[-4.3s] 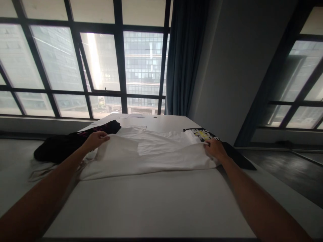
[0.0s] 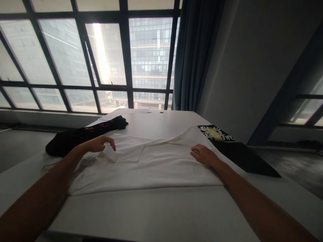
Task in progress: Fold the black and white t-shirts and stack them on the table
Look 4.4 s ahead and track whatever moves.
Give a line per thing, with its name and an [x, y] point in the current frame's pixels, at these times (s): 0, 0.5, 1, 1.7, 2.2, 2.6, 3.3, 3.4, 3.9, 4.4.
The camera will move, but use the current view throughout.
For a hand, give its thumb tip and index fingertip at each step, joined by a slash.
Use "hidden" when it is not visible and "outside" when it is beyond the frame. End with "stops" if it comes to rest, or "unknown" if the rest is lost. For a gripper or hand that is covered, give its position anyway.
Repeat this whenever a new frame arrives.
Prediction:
white t-shirt: [149, 163] [146, 164] [149, 164] [152, 164] [155, 166] [155, 158] stops
left hand: [115, 147]/[115, 147] [104, 134]/[104, 141] [116, 144]/[115, 145] [121, 132]/[121, 132] [121, 135]/[120, 136] [122, 129]/[121, 130] [112, 167]/[123, 154] [113, 169]/[124, 156] [115, 138]/[114, 141] [115, 158]/[113, 161]
right hand: [191, 152]/[191, 151] [191, 152]/[191, 150] [194, 145]/[192, 142] [202, 125]/[200, 125] unknown

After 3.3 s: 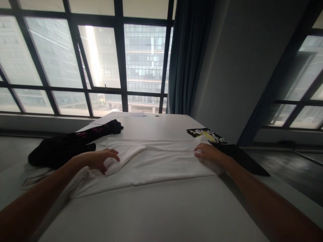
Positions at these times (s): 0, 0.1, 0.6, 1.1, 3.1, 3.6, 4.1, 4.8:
white t-shirt: [151, 161] [151, 162] [151, 163] [151, 163] [153, 162] [154, 160] [157, 154] [155, 154]
left hand: [107, 177]/[119, 161] [108, 180]/[120, 163] [110, 145]/[109, 147] [111, 167]/[108, 170] [114, 145]/[114, 139] [120, 141]/[122, 137] [110, 149]/[108, 147] [94, 164]/[91, 161]

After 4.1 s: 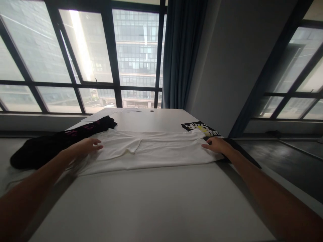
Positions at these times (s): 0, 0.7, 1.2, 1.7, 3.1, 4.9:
white t-shirt: [151, 149] [149, 149] [150, 152] [151, 150] [150, 153] [152, 156]
left hand: [103, 147]/[101, 144] [86, 163]/[83, 160] [83, 170]/[82, 166] [91, 163]/[90, 154] [127, 157]/[127, 159] unknown
right hand: [202, 146]/[206, 145] [214, 150]/[216, 150] [223, 160]/[223, 157] [216, 155]/[216, 149] [184, 151]/[183, 150] [200, 137]/[201, 133]

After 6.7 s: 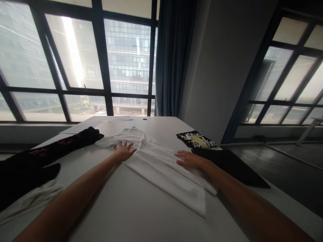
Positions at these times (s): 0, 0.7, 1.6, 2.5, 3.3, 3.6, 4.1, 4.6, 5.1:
white t-shirt: [151, 159] [143, 163] [139, 179] [136, 185] [135, 172] [134, 170] [135, 168] [133, 170] [135, 171]
left hand: [137, 149]/[133, 144] [136, 156]/[134, 153] outside [85, 229]/[94, 223] [94, 174]/[97, 167] [100, 191]/[102, 171] [97, 184]/[102, 165] [110, 212]/[117, 182] [96, 206]/[103, 199]
right hand: [177, 163]/[174, 156] [161, 176]/[161, 168] [174, 186]/[168, 180] [183, 193]/[171, 193] [164, 166]/[166, 162] [166, 175]/[164, 162] [165, 166]/[161, 155] [162, 190]/[161, 175] [175, 198]/[168, 181]

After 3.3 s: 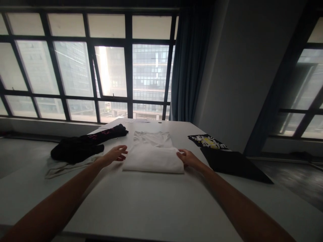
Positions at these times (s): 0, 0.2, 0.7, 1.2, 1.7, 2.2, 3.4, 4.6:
white t-shirt: [153, 153] [153, 152] [153, 152] [152, 152] [154, 151] [155, 158] [155, 159] [152, 156]
left hand: [130, 147]/[129, 147] [132, 160]/[131, 151] [129, 156]/[131, 147] [138, 171]/[141, 158] [131, 166]/[133, 165] [130, 176]/[128, 176] [131, 160]/[135, 162] [131, 156]/[132, 149]
right hand: [175, 151]/[177, 151] [176, 159]/[175, 151] [176, 153]/[173, 146] [172, 168]/[172, 160] [181, 173]/[177, 164] [189, 183]/[186, 179] [180, 162]/[177, 163] [174, 158]/[172, 152]

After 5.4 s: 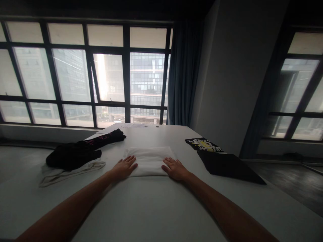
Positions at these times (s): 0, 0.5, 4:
white t-shirt: [149, 161] [150, 161] [233, 166]
black t-shirt with pink print: [81, 151] [81, 151] [108, 143]
left hand: [137, 164]/[137, 159] [133, 162]/[129, 156] [136, 136]/[137, 136]
right hand: [162, 166]/[163, 160] [170, 158]/[176, 166] [178, 160]/[178, 157]

